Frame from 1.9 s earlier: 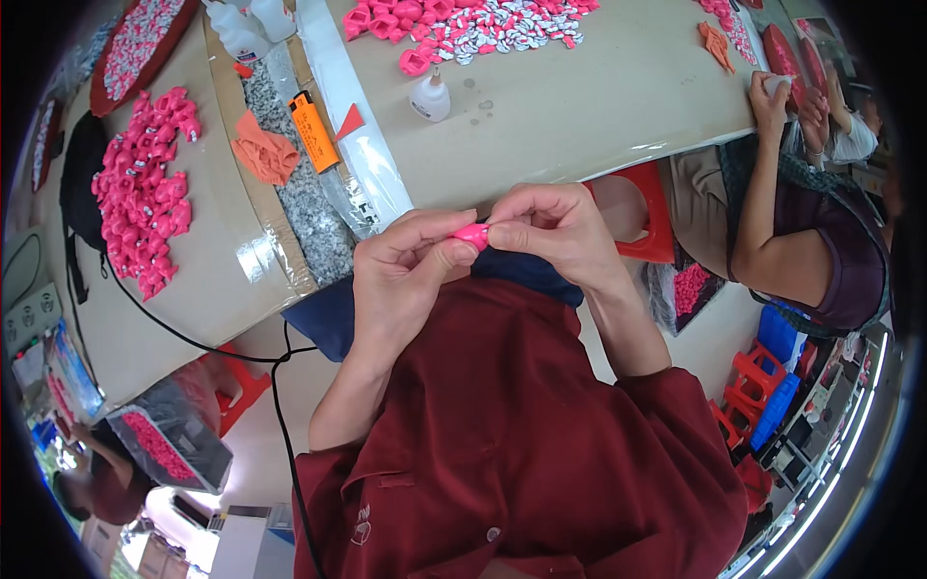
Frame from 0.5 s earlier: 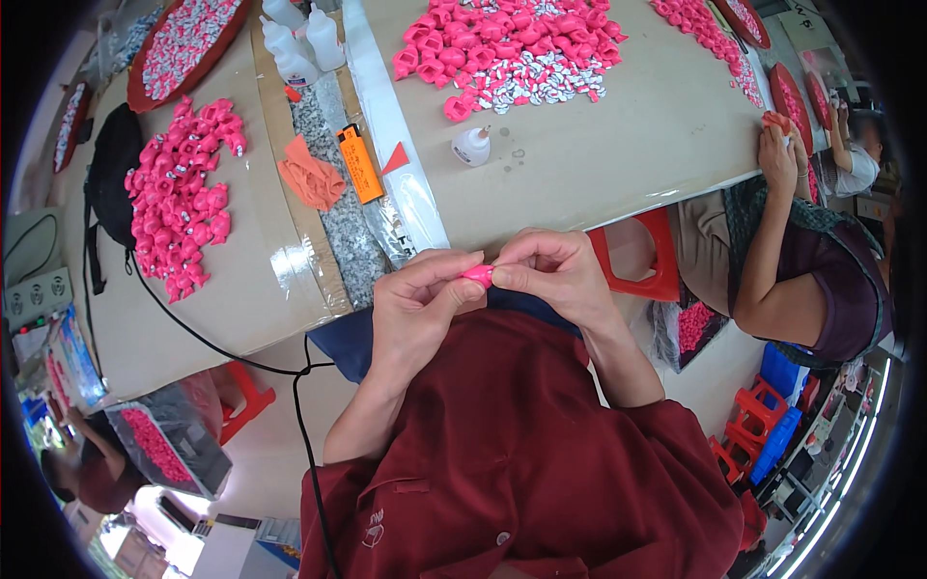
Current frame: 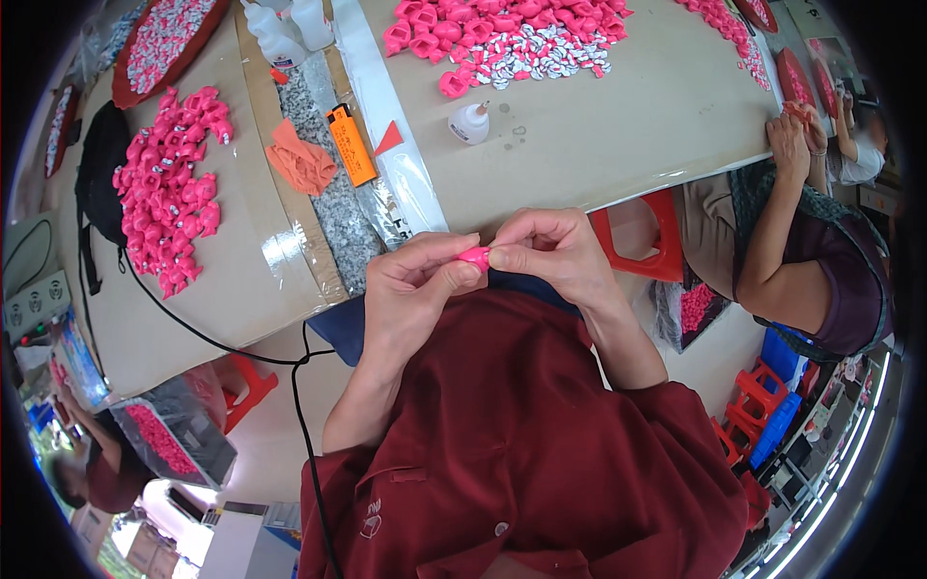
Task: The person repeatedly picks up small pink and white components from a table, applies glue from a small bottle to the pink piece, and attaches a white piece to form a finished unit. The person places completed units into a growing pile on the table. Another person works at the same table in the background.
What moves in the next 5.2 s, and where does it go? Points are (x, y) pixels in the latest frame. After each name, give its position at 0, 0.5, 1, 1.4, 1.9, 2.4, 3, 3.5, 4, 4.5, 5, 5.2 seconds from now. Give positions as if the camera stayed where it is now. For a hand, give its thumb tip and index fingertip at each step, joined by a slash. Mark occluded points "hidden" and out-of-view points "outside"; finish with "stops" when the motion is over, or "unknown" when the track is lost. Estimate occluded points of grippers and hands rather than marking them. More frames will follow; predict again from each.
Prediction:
small white glue bottle: (469, 124) (469, 124) (469, 124) (469, 124) (469, 124) (477, 122) (541, 168) (562, 221) (566, 252) (566, 249) (568, 241) (580, 228)
pink plastic toy body: (475, 258) (479, 259) (477, 262) (475, 255) (328, 208) (234, 197) stops
pink plastic toy body: (453, 84) (453, 84) (453, 84) (453, 84) (453, 84) (453, 84) (501, 207) (454, 224) (452, 222) stops
left hand: (474, 267)/(474, 237) (470, 262)/(476, 239) (468, 266)/(475, 239) (467, 262)/(474, 228) (330, 219)/(323, 195) (407, 117)/(395, 95) (493, 207)/(492, 186) (475, 247)/(459, 214) (472, 245)/(455, 212) (471, 246)/(454, 213) (469, 243)/(451, 208) (466, 241)/(450, 205)
right hand: (501, 250)/(496, 249) (502, 252)/(498, 253) (503, 254)/(496, 255) (504, 252)/(496, 253) (513, 205)/(505, 196) (470, 149)/(485, 104) (510, 181)/(531, 139) (531, 235)/(549, 187) (533, 262)/(553, 222) (534, 258)/(553, 221) (540, 250)/(556, 215) (549, 246)/(567, 199)

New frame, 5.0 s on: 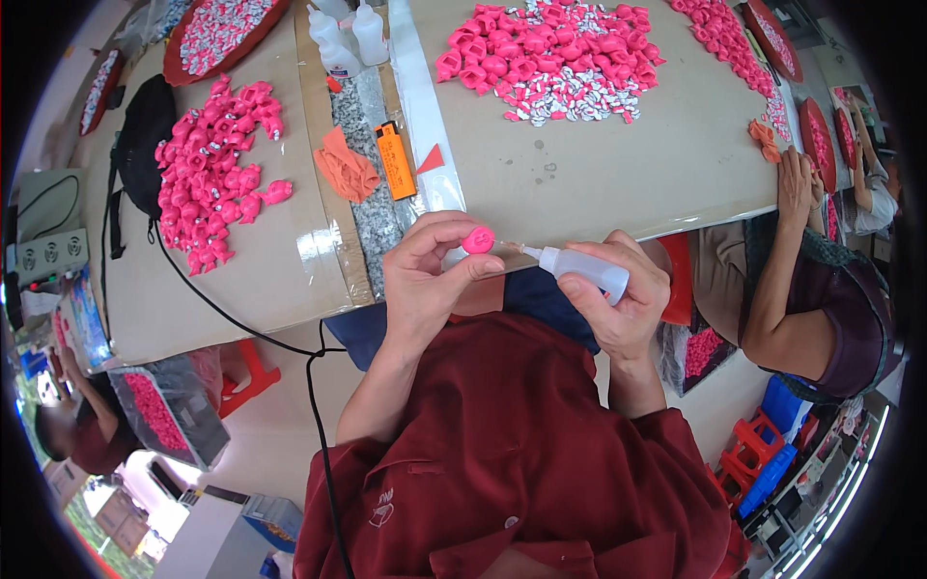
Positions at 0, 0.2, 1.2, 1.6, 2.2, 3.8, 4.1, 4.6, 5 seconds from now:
small white glue bottle: (585, 272) (597, 262) (567, 263) (571, 263) (520, 168) stops
pink plastic toy body: (478, 240) (478, 240) (464, 242) (461, 240) (472, 248) (511, 262) (510, 268) (519, 280) (518, 284)
small white and pink insert: hidden hidden hidden hidden hidden (528, 254) (521, 261) (534, 279) (532, 284)
left hand: (494, 265)/(481, 231) (492, 263)/(481, 228) (480, 261)/(469, 225) (478, 260)/(467, 224) (478, 269)/(477, 234) (510, 278)/(507, 244) (506, 277)/(510, 250) (515, 288)/(523, 257) (514, 293)/(523, 262)
right hand: (558, 278)/(576, 248) (567, 275)/(588, 234) (547, 278)/(560, 245) (553, 272)/(564, 243) (512, 186)/(522, 154) (541, 257)/(536, 245) (534, 267)/(527, 252) (542, 278)/(535, 273) (539, 282)/(535, 281)

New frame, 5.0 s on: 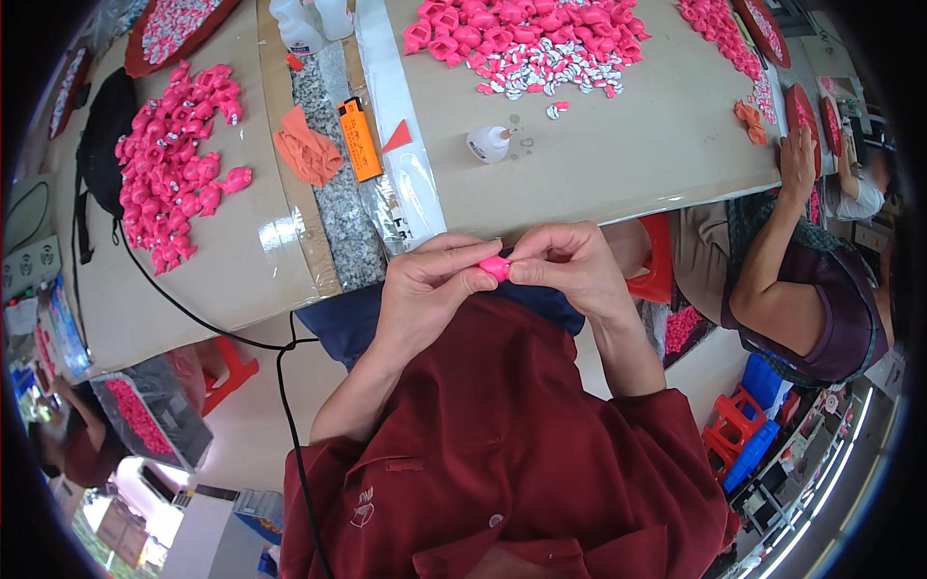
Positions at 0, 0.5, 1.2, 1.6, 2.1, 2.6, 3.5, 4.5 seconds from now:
pink plastic toy body: (494, 268) (489, 272) (481, 262) (485, 295) (488, 354) (484, 338) (466, 286) (461, 276)
small white and pink insert: (508, 268) (502, 272) (494, 261) (499, 295) (503, 355) (499, 338) hidden hidden
left hand: (490, 277)/(499, 244) (483, 281)/(493, 251) (478, 268)/(482, 238) (482, 307)/(487, 270) (486, 366)/(493, 329) (481, 350)/(485, 310) (467, 299)/(467, 264) (458, 284)/(462, 252)
right hand: (517, 265)/(511, 264) (510, 278)/(509, 270) (502, 261)/(499, 257) (510, 298)/(508, 291) (511, 364)/(514, 345) (506, 347)/(506, 330) (491, 287)/(485, 283) (485, 272)/(481, 272)

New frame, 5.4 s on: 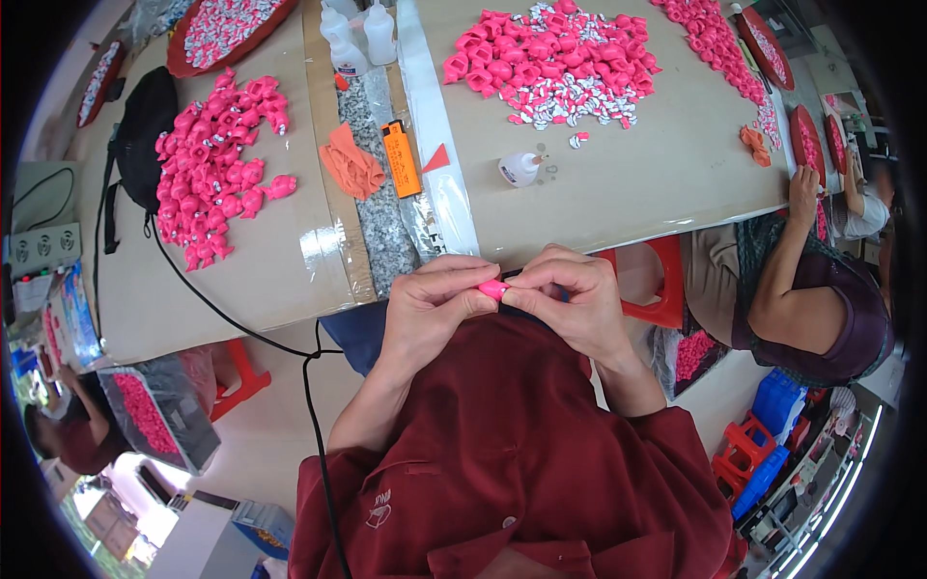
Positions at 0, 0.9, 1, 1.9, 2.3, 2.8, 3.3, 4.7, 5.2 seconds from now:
small white glue bottle: (520, 169) (520, 169) (520, 169) (520, 169) (531, 170) (584, 194) (539, 214) (569, 274) (578, 273)
pink plastic toy body: (492, 289) (511, 477) (510, 466) (287, 233) (268, 225) stops
pink plastic toy body: hidden hidden hidden hidden hidden (467, 61) (506, 237) (473, 241) (470, 240)
small white and pink insert: (504, 291) (513, 502) (513, 489) hidden hidden hidden hidden hidden hidden
left hand: (490, 300)/(495, 270) (488, 481)/(494, 487) (485, 468)/(492, 468) (292, 241)/(277, 224) (439, 140)/(427, 116) (488, 83)/(476, 57) (500, 244)/(502, 211) (477, 262)/(472, 227) (475, 261)/(471, 228)
right hand: (511, 296)/(514, 286) (526, 487)/(521, 482) (527, 468)/(524, 461) (533, 211)/(553, 174) (524, 183)/(538, 154) (565, 198)/(580, 166) (524, 224)/(538, 184) (537, 289)/(563, 250) (543, 288)/(570, 250)

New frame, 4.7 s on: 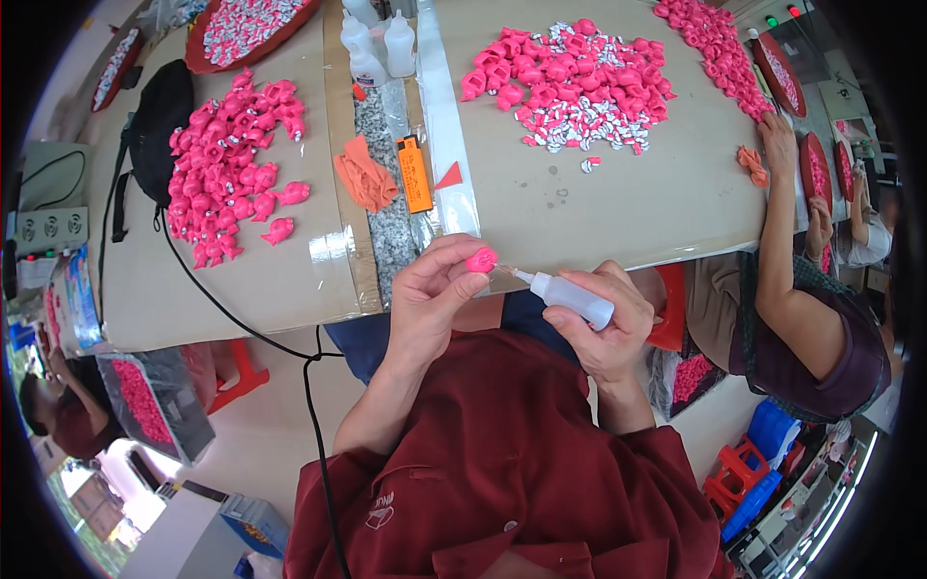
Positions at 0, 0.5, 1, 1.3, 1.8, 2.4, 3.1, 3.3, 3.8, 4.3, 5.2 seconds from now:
small white glue bottle: (572, 300) (581, 300) (591, 286) (550, 205) (547, 281) (542, 287) (524, 182) stops
pink plastic toy body: (481, 261) (478, 259) (476, 259) (467, 259) (451, 249) (448, 248) (468, 265) (480, 268) (509, 275) (513, 285) (520, 301)
small white and pink insert: (594, 161) (594, 161) (594, 161) (594, 161) (594, 161) (594, 161) (594, 161) (595, 161) (559, 248) (525, 278) (533, 303)
left hand: (484, 281)/(481, 246) (481, 280)/(480, 248) (478, 280)/(476, 248) (469, 280)/(465, 251) (456, 273)/(450, 246) (455, 268)/(453, 244) (466, 280)/(468, 252) (477, 281)/(481, 254) (503, 286)/(507, 256) (502, 292)/(514, 267) (513, 308)/(525, 278)
right hand: (540, 311)/(569, 275) (546, 310)/(575, 275) (559, 297)/(583, 257) (535, 217)/(545, 184) (536, 294)/(542, 258) (535, 297)/(541, 265) (527, 197)/(539, 167) (600, 182)/(602, 164) (567, 255)/(567, 239) (541, 291)/(533, 275) (540, 307)/(538, 297)

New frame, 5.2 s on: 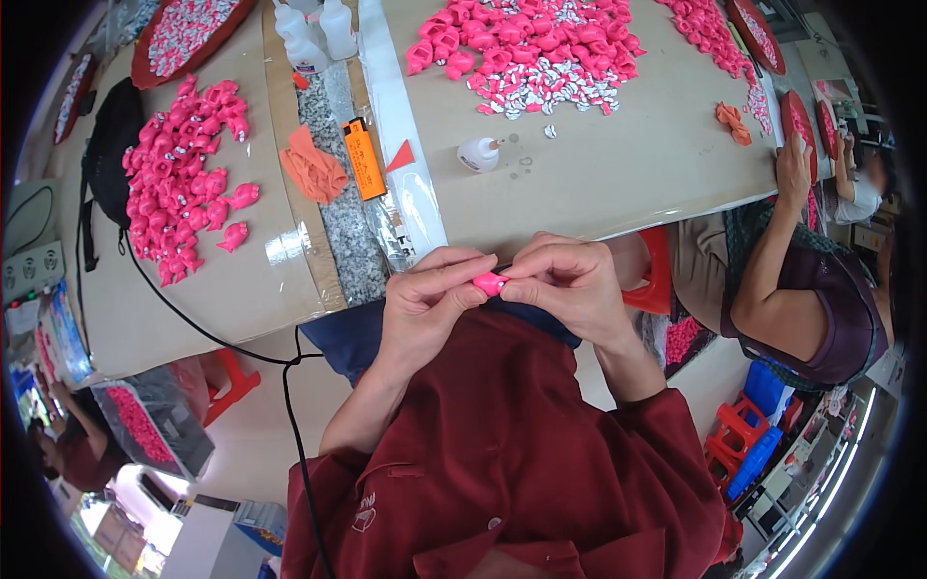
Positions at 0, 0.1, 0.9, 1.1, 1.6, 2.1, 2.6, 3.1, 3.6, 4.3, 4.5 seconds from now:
pink plastic toy body: (488, 284) (488, 283) (472, 276) (464, 273) (427, 265) (429, 276) (447, 267) stops
small white and pink insert: (501, 285) (499, 285) (483, 277) (475, 272) (435, 263) (436, 275) (445, 270) (454, 265) (452, 264) hidden hidden
left hand: (481, 291)/(491, 259) (481, 289)/(489, 258) (470, 281)/(475, 251) (458, 280)/(462, 250) (425, 274)/(426, 243) (428, 284)/(425, 252) (445, 277)/(447, 241) (439, 277)/(441, 234) (439, 273)/(440, 231) (443, 272)/(445, 237) unknown
right hand: (509, 288)/(506, 277) (507, 288)/(505, 279) (495, 279)/(494, 274) (483, 273)/(484, 270) (446, 264)/(448, 261) (448, 276)/(449, 272) (471, 266)/(465, 263) (472, 262)/(456, 257) (470, 262)/(458, 256) stops

